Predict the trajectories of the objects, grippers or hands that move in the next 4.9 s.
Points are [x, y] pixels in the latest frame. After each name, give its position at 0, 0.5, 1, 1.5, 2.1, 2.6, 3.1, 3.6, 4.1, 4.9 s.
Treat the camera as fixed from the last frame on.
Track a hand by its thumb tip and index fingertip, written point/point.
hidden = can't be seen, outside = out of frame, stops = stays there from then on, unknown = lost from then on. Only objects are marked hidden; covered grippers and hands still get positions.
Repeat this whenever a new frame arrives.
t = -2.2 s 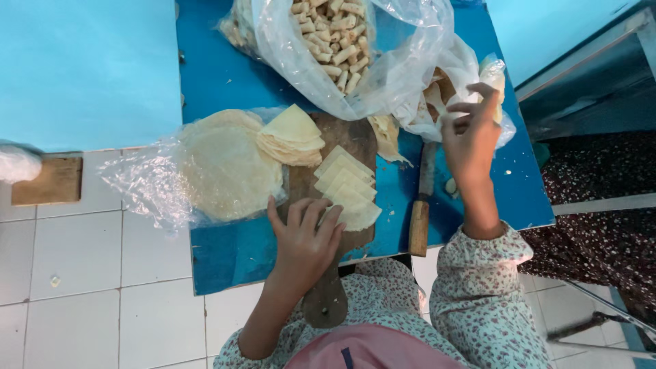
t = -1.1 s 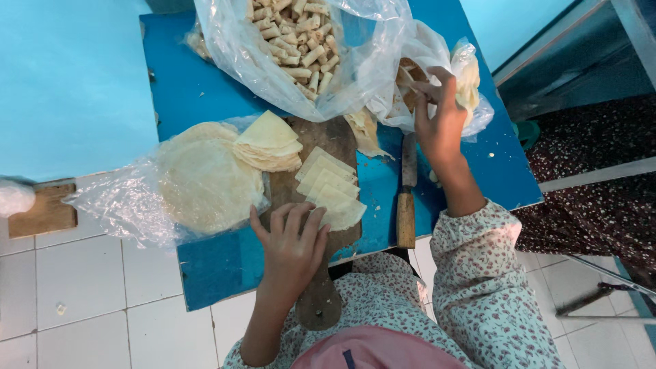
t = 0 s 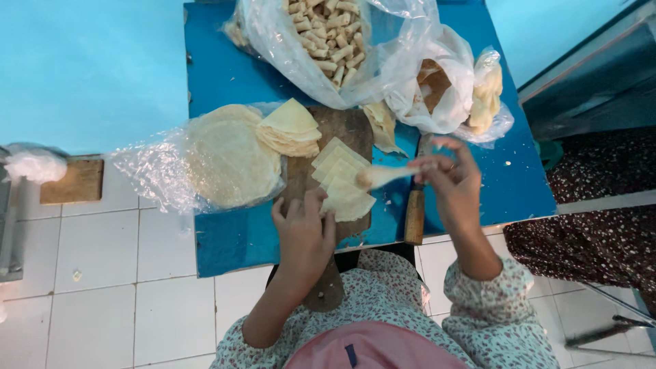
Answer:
small white plastic spoon: [387, 174] [358, 204] [449, 82] [417, 91] stops
triangular spring roll wrapper: [347, 203] [347, 203] [348, 202] [344, 194] [332, 190] [333, 192] [334, 193] [334, 193] [333, 193] [333, 188]
left hand: [330, 211]/[324, 195] [326, 207]/[318, 191] [341, 203]/[338, 192] [328, 187]/[329, 174] [309, 179]/[308, 164] [309, 187]/[309, 169] [315, 190]/[319, 179] [320, 185]/[317, 177] [315, 192]/[318, 177] [309, 178]/[316, 165]
right hand: [425, 168]/[435, 142] [400, 210]/[399, 206] [464, 107]/[487, 88] [355, 177]/[364, 151] [316, 176]/[324, 160] [325, 183]/[320, 161] [333, 186]/[332, 167] [335, 180]/[322, 150] [337, 182]/[319, 153] [331, 171]/[321, 144]

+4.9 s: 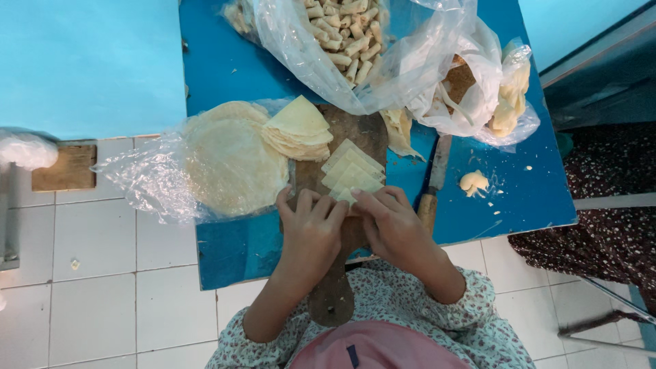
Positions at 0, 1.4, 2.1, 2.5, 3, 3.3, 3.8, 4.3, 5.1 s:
small white plastic spoon: [452, 104] [452, 104] [452, 104] [460, 93] [471, 78] [481, 86] [468, 77] [485, 87] [499, 88]
triangular spring roll wrapper: [348, 204] [363, 214] [398, 236] hidden hidden hidden hidden hidden hidden
left hand: [337, 221]/[344, 207] [348, 212]/[349, 195] [330, 227]/[327, 209] [338, 233]/[325, 213] [366, 220]/[362, 211] [382, 222]/[371, 201] [384, 210]/[377, 193] [379, 219]/[377, 211] [382, 220]/[380, 213]
right hand: [363, 215]/[356, 190] [373, 236]/[371, 216] [398, 227]/[387, 221] [492, 77]/[527, 34] [510, 99]/[525, 70] [529, 85]/[552, 56] [510, 90]/[530, 58] [543, 88]/[573, 62] [554, 91]/[593, 68]

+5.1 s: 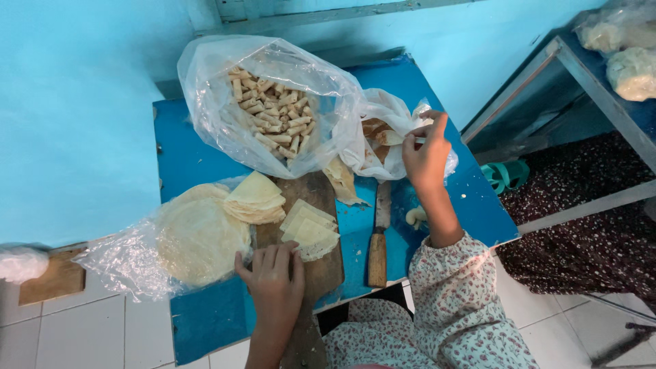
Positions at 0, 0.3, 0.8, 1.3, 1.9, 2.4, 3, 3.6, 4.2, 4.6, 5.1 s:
small white plastic spoon: [399, 136] [396, 137] [330, 209] [327, 215] [326, 216] [324, 218] [325, 219] [334, 212] [371, 146] stops
left hand: [297, 255]/[294, 248] [296, 255]/[292, 247] [285, 242]/[280, 230] [290, 236]/[288, 226] [292, 236]/[290, 225] [291, 237]/[289, 227] [291, 236]/[289, 225] [291, 235]/[290, 225] [295, 240]/[293, 226] [293, 239]/[291, 224] [295, 239]/[295, 220]
right hand: [411, 134]/[425, 116] [413, 135]/[431, 116] [337, 198]/[338, 170] [331, 204]/[333, 184] [333, 206]/[336, 188] [334, 206]/[337, 189] [340, 207]/[339, 193] [340, 195]/[343, 174] [330, 192]/[339, 168] [313, 232]/[308, 205] [318, 222]/[321, 194]

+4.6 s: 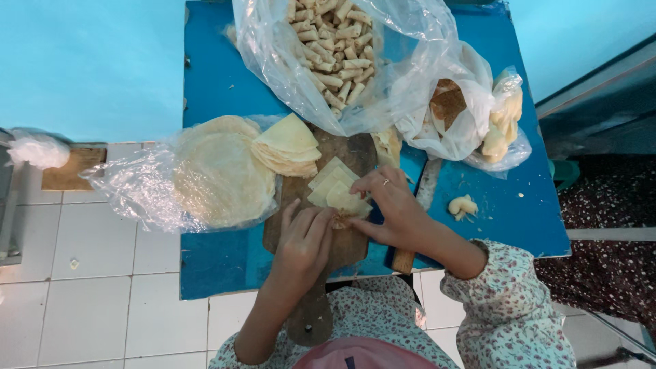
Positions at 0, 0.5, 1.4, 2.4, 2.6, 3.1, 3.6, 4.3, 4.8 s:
left hand: [329, 227]/[331, 210] [331, 226]/[337, 206] [329, 229]/[335, 208] [342, 235]/[342, 221] [340, 239]/[345, 220] [343, 231]/[345, 220] [340, 229]/[339, 220] [346, 223]/[348, 217] [347, 230]/[348, 217]
right hand: [353, 222]/[356, 191] [361, 210]/[373, 178] [350, 226]/[350, 202] [354, 228]/[349, 215] [356, 226]/[353, 210] [359, 228]/[356, 206] [362, 228]/[359, 199] [360, 221]/[361, 203] [361, 224]/[358, 208]

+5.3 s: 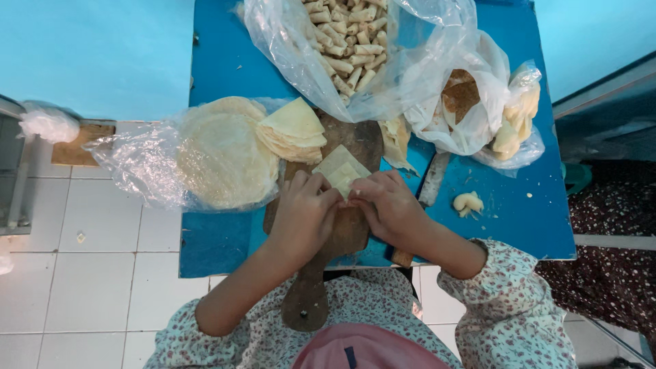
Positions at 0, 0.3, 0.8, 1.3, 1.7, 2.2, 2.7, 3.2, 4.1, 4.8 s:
small white plastic spoon: [448, 116] [448, 116] [448, 116] [448, 116] [448, 116] [448, 116] [446, 120] [444, 124] [451, 107] [467, 108]
triangular spring roll wrapper: [344, 192] [351, 191] [350, 187] [344, 169] [336, 158] [339, 168] [342, 59] hidden hidden hidden
left hand: [334, 206]/[338, 201] [339, 206]/[343, 199] [339, 203]/[342, 193] [331, 177]/[335, 163] [320, 185]/[331, 143] [316, 197]/[340, 175] [306, 193]/[301, 170] [305, 196]/[300, 185] [304, 190]/[304, 152] [306, 192]/[310, 150]
right hand: [358, 203]/[355, 187] [359, 203]/[356, 190] [356, 200]/[358, 184] [358, 200]/[346, 183] [347, 181]/[335, 158] [358, 170]/[371, 136] [370, 77]/[406, 25] [429, 136]/[450, 113] [458, 114]/[471, 94] [500, 110]/[527, 95]

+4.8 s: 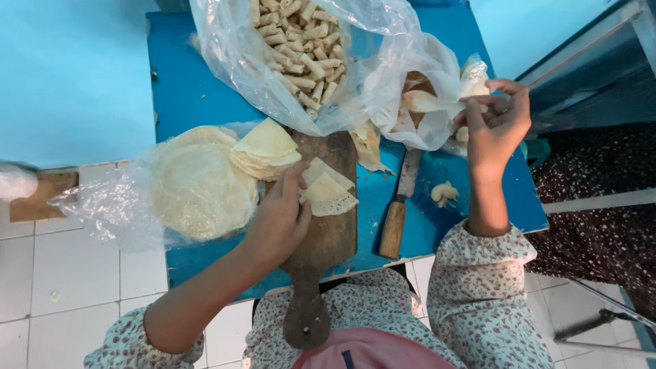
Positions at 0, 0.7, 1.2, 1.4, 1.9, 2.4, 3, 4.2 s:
small white plastic spoon: [435, 103] [344, 184] [347, 191] [445, 151] hidden hidden hidden hidden
left hand: [306, 205]/[304, 163] [311, 190]/[307, 151] [314, 188]/[309, 151] [316, 187]/[315, 152] [318, 199]/[319, 163] [314, 201]/[313, 166] [308, 208]/[312, 178] [305, 204]/[305, 195]
right hand: [469, 101]/[491, 85] [375, 185]/[376, 178] [380, 210]/[382, 198] [422, 136]/[440, 136] [346, 197]/[353, 165] [330, 202]/[334, 183] [331, 208]/[326, 187] [327, 202]/[323, 185]

